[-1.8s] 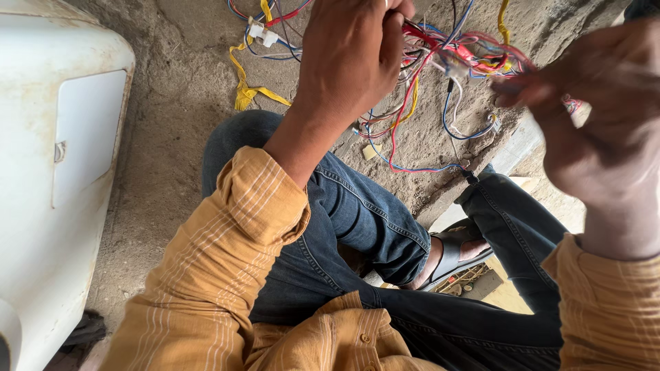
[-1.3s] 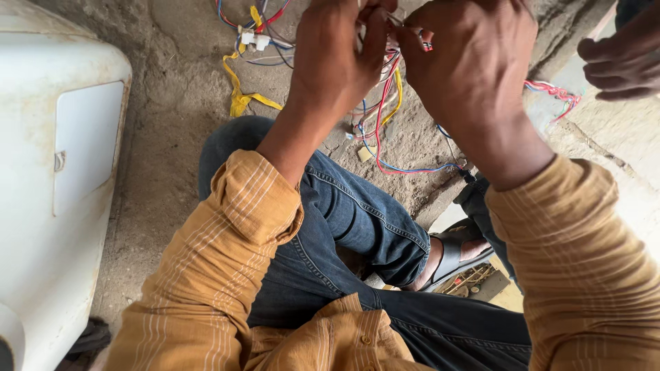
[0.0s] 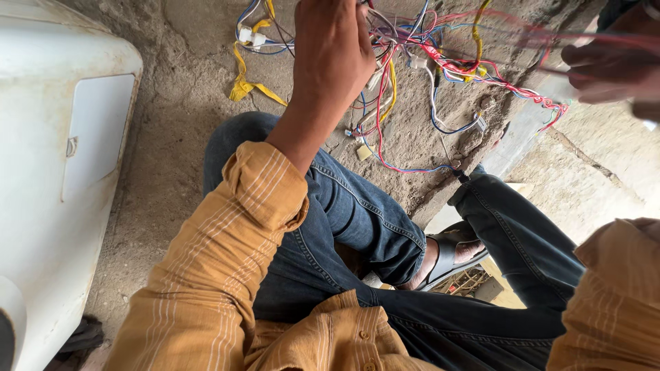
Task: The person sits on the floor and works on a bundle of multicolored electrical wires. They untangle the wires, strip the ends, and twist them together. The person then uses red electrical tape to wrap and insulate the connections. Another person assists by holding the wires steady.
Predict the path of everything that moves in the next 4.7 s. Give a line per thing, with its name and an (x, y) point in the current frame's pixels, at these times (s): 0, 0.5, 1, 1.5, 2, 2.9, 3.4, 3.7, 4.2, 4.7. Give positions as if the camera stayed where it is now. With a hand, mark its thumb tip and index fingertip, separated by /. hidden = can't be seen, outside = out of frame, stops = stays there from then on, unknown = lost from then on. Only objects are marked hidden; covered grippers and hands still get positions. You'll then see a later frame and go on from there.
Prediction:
bundle of multicolored electrical wires: (407, 57) (406, 55) (407, 53) (392, 67) (402, 66) (408, 66) (410, 70) (414, 65) (405, 82) (404, 77)
left hand: (360, 5)/outside (366, 11)/(363, 10) (395, 74)/(377, 4) (386, 59)/(389, 28) (386, 64)/(392, 12) outside (361, 22)/(365, 2) (375, 70)/(369, 61) (349, 87)/(345, 71) (398, 21)/(360, 55)
right hand: (511, 64)/(499, 57) (505, 47)/(497, 40) (474, 32)/(473, 22) (393, 53)/(403, 43) (437, 36)/(424, 38) (457, 49)/(438, 51) (462, 48)/(440, 43) (448, 42)/(457, 37) (406, 71)/(413, 49) (439, 60)/(436, 55)

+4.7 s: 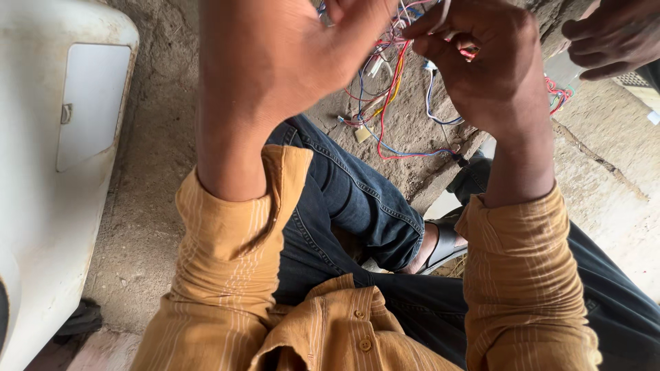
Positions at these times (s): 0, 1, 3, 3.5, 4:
bundle of multicolored electrical wires: (394, 57) (396, 47) (400, 48) (396, 88) (434, 98)
left hand: outside/(344, 29) (364, 21)/(359, 31) (362, 30)/(347, 29) (306, 50)/(311, 32) (295, 67)/(318, 66)
right hand: (431, 42)/(428, 37) (445, 106)/(453, 99) unknown

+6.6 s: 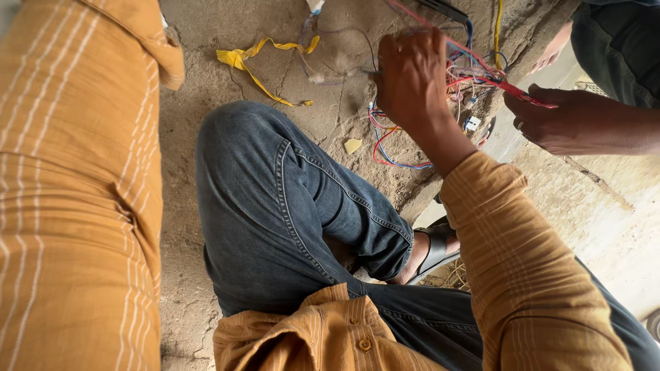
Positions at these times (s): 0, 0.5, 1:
bundle of multicolored electrical wires: (454, 82) (443, 70) (438, 81)
right hand: (372, 71)/(387, 51) (355, 23)/outside (283, 63)/(292, 29)

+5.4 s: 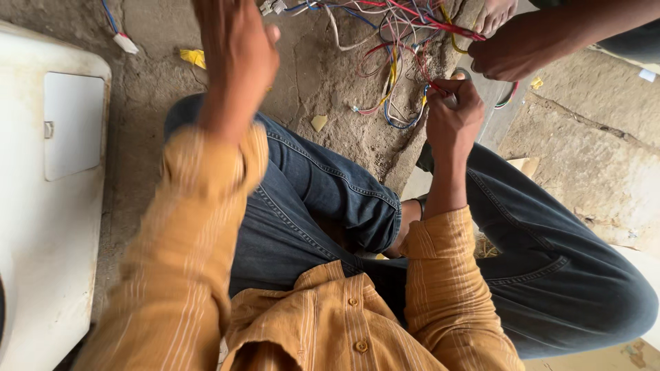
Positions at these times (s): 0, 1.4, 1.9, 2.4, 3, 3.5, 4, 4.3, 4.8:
bundle of multicolored electrical wires: (402, 36) (391, 34) (403, 43) (402, 62) (415, 69) (391, 83) (398, 78) (414, 60) (413, 57)
right hand: (436, 90)/(439, 83) (413, 48)/(407, 43) (458, 35)/(454, 28) (337, 122)/(331, 108) (407, 90)/(407, 85) (402, 106)/(400, 107) (426, 88)/(463, 79) (430, 78)/(427, 78) (411, 77)/(408, 86)

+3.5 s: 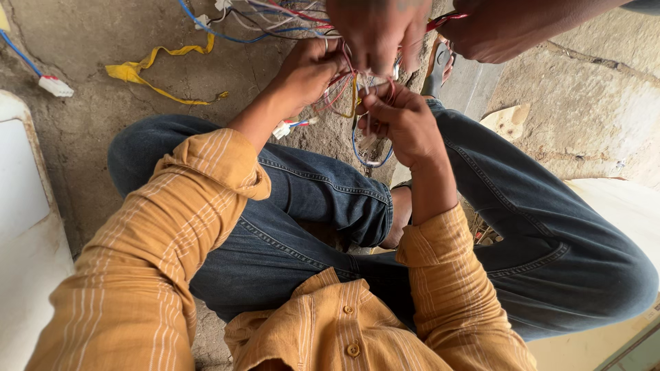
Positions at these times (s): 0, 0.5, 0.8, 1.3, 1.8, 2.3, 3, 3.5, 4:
bundle of multicolored electrical wires: (356, 72) (361, 68) (375, 45) (374, 41) (368, 46) (379, 57) (384, 43) (461, 78) (428, 78)
left hand: (350, 60)/(352, 63) (350, 51)/(354, 59) (365, 58)/(362, 69) (362, 59)/(363, 63) (332, 63)/(337, 60) (350, 73)/(354, 74) (358, 68)/(353, 65) (454, 71)/(457, 45) (425, 89)/(405, 71)
right hand: (371, 96)/(369, 98) (393, 75)/(431, 60) (395, 63)/(393, 63) (375, 63)/(374, 73) (418, 64)/(402, 67) (466, 53)/(437, 59) (564, 82)/(565, 81) (437, 165)/(446, 152) (391, 175)/(397, 163)

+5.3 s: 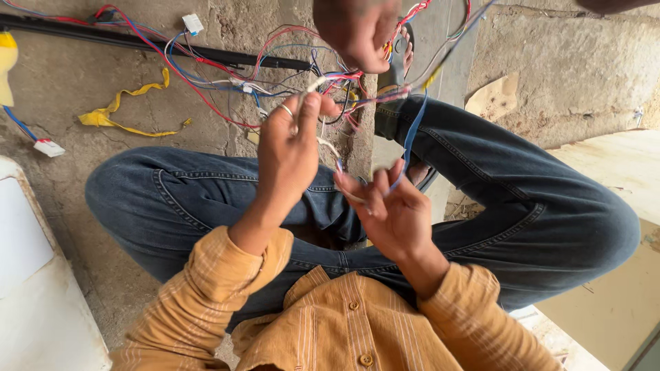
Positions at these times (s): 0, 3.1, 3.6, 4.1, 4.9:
bundle of multicolored electrical wires: (325, 80) (255, 34) (248, 39) (245, 19) (230, 25)
left hand: (318, 96)/(336, 105) (176, 7)/(160, 8) (375, 49)/(380, 80) (387, 70)/(365, 71) (402, 115)/(404, 114)
right hand: (399, 160)/(376, 180) (454, 82)/(457, 79) (459, 76)/(459, 71) (494, 66)/(493, 57) unknown

